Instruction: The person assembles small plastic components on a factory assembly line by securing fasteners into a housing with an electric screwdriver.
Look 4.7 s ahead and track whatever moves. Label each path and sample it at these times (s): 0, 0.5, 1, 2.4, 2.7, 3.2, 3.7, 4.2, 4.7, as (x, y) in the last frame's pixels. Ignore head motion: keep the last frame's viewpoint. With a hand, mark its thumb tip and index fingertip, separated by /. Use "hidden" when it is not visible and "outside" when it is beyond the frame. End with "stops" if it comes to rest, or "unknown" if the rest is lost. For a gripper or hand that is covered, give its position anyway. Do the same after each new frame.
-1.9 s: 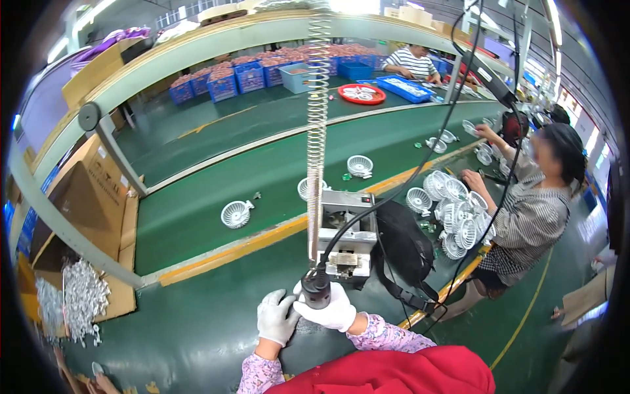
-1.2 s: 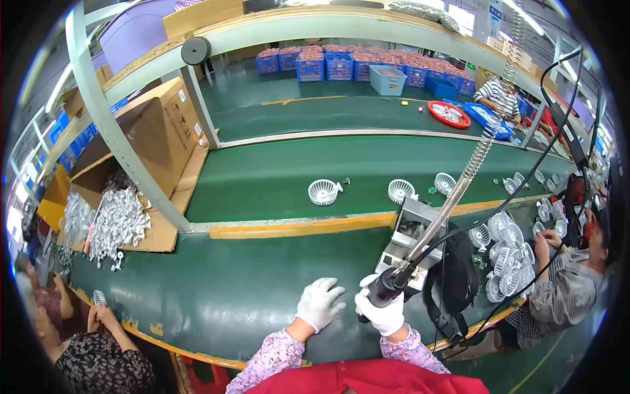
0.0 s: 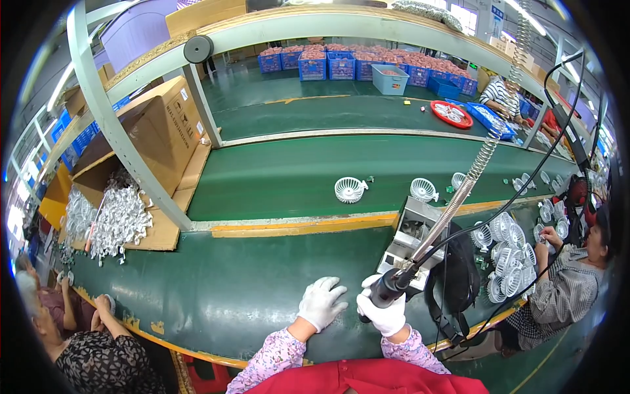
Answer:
black electric screwdriver: (387, 289) (387, 289) (387, 289) (418, 267) (404, 270) (419, 270) (427, 264) (376, 276) (456, 260)
white round fan housing: hidden hidden (156, 291) (367, 299) (366, 298) (367, 298) (367, 297) (361, 306) (325, 234)
right hand: (356, 300)/(365, 285) (355, 301)/(364, 286) (354, 301)/(362, 287) (380, 277)/(393, 260) (374, 275)/(384, 265) (386, 275)/(401, 259) (387, 272)/(402, 257) (349, 285)/(357, 271) (415, 260)/(432, 244)

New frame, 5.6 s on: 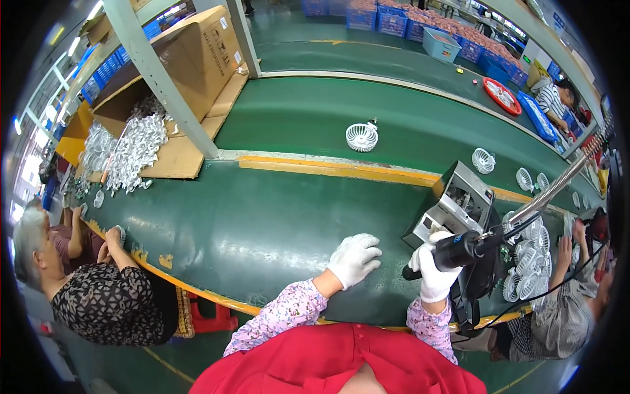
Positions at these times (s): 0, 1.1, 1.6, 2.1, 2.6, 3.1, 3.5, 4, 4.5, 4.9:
black electric screwdriver: (455, 251) (457, 255) (464, 251) (452, 241) (436, 242) (489, 232) (437, 242) (410, 238) (483, 240) (484, 233)
white round fan housing: (117, 235) (117, 235) (228, 194) (402, 257) (404, 257) (406, 258) (400, 259) (393, 266) (369, 206) (409, 139)
white round fan housing: hidden hidden hidden hidden hidden hidden hidden (141, 234) (141, 234) (226, 191)
left hand: (376, 263)/(377, 254) (348, 233)/(342, 215) (239, 202)/(224, 200) (384, 282)/(376, 268) (386, 283)/(377, 270) (384, 283)/(377, 270) (385, 282)/(378, 269) (388, 282)/(381, 269) (359, 236)/(350, 218) (244, 201)/(229, 201)
right hand: (417, 253)/(436, 236) (422, 251)/(437, 238) (424, 250)/(445, 234) (422, 235)/(438, 225) (404, 240)/(420, 230) (451, 223)/(476, 213) (402, 239)/(420, 225) (379, 242)/(392, 228) (468, 239)/(463, 220) (446, 224)/(463, 215)

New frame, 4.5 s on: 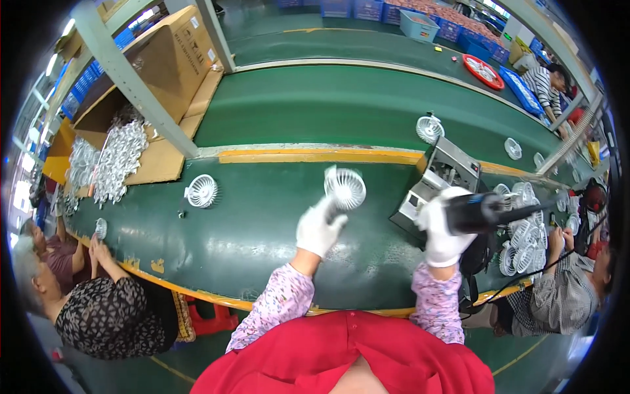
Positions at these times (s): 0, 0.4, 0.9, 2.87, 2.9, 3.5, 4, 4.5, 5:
black electric screwdriver: (471, 214) (470, 206) (440, 213) (369, 221) (372, 219) (458, 199) (485, 204) (467, 215) (460, 219)
white round fan housing: (345, 188) (378, 117) stops
white round fan housing: (202, 191) (204, 190) (381, 239) hidden hidden (287, 116) stops
left hand: (343, 221)/(332, 203) (225, 198)/(210, 200) (374, 264)/(364, 250) (369, 258)/(367, 239) (370, 257)/(367, 238) (331, 224)/(330, 208) (343, 226)/(341, 216) (215, 203)/(191, 204) (174, 221)/(157, 230)
right hand: (455, 213)/(448, 195) (430, 200)/(446, 189) (400, 214)/(419, 199) (351, 229)/(361, 209) (353, 228)/(364, 208) (425, 197)/(439, 183) (442, 196)/(461, 185) (436, 210)/(450, 198) (455, 226)/(449, 196)

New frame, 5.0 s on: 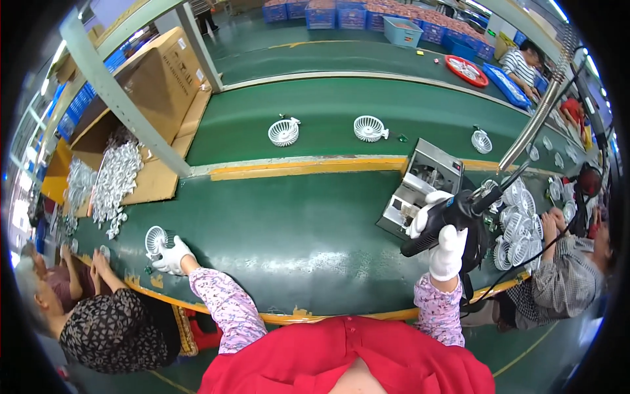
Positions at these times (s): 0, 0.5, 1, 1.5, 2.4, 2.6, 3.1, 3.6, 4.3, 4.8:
black electric screwdriver: (445, 220) (437, 225) (418, 221) (420, 221) (415, 230) (427, 215) (403, 220) (456, 208) (382, 235) (454, 219)
white round fan housing: (156, 241) (331, 221) (377, 246) (375, 245) (372, 245) (374, 245) (374, 248) (374, 247) (367, 254) (299, 176)
left hand: (175, 236)/(158, 244) (323, 244)/(317, 235) (364, 271)/(362, 252) (368, 272)/(362, 258) (362, 259)/(358, 256) (364, 263)/(360, 254) (369, 273)/(360, 263) (370, 273)/(360, 264) (371, 272)/(359, 264) (267, 212)/(247, 203)
right hand: (439, 227)/(433, 197) (460, 251)/(416, 208) (428, 232)/(399, 207) (442, 242)/(400, 210) (430, 253)/(395, 215) (441, 234)/(406, 204) (409, 241)/(381, 214) (477, 235)/(444, 191) (376, 257)/(359, 227) (473, 249)/(435, 200)

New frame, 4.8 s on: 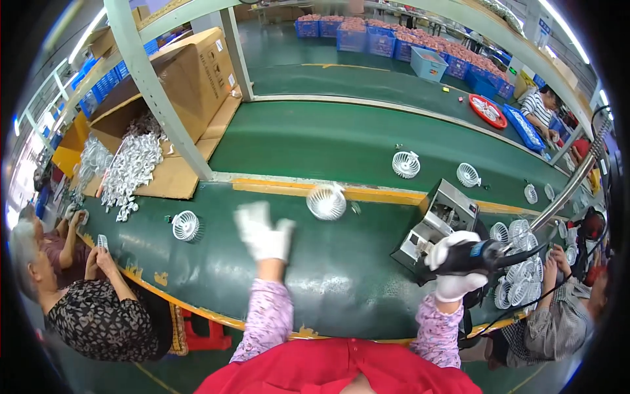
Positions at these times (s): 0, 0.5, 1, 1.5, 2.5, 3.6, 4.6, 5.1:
black electric screwdriver: (467, 257) (457, 252) (432, 256) (412, 261) (405, 257) (459, 250) (423, 256) (452, 257)
white round fan housing: (326, 201) (302, 162) stops
white round fan housing: (185, 226) (255, 215) (384, 274) (384, 273) (383, 276) (339, 157) stops
white round fan housing: hidden hidden hidden hidden (128, 252) (193, 213) (394, 272) (396, 271)
left hand: (285, 229)/(267, 218) (266, 231)/(251, 231) (370, 296)/(362, 284) (371, 298)/(362, 284) (374, 299)/(366, 287) (211, 219)/(196, 220) (377, 296)/(363, 286) (375, 296)/(366, 287)
right hand: (480, 285)/(450, 239) (469, 276)/(440, 238) (441, 275)/(417, 241) (417, 282)/(394, 249) (404, 279)/(385, 245) (467, 274)/(445, 235) (423, 275)/(407, 243) (454, 279)/(439, 238)

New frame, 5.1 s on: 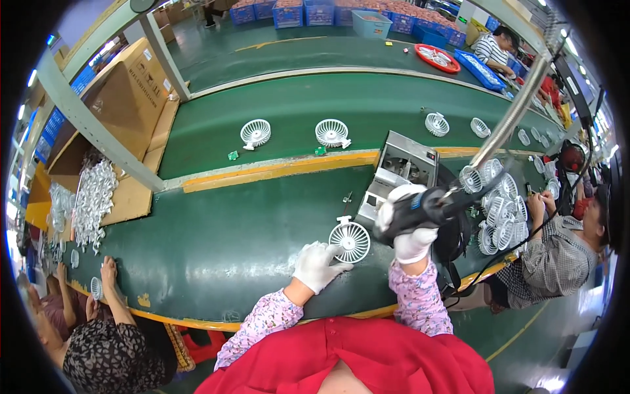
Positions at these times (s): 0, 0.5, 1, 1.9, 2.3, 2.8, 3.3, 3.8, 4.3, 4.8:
black electric screwdriver: (413, 213) (398, 211) (349, 219) (420, 207) (402, 218) (374, 212) (381, 211) (418, 206) (350, 221) (356, 222)
white round fan housing: (348, 241) (347, 242) (339, 253) (210, 146) stops
white round fan housing: hidden hidden (94, 284) (158, 231) (307, 229) (335, 241) (335, 242) (342, 246) (337, 255) (339, 250)
left hand: (349, 266)/(337, 258) (350, 265)/(340, 257) (352, 265)/(340, 258) (177, 233)/(167, 239) (318, 249)/(308, 244) (346, 262)/(334, 258) (348, 264)/(336, 256) (351, 269)/(339, 262) stops
right hand: (419, 238)/(395, 194) (410, 236)/(375, 199) (349, 243)/(330, 213) (443, 229)/(401, 191) (424, 244)/(380, 203) (379, 234)/(356, 200) (389, 230)/(367, 198) (425, 235)/(403, 188) (342, 244)/(331, 214) (355, 247)/(334, 211)

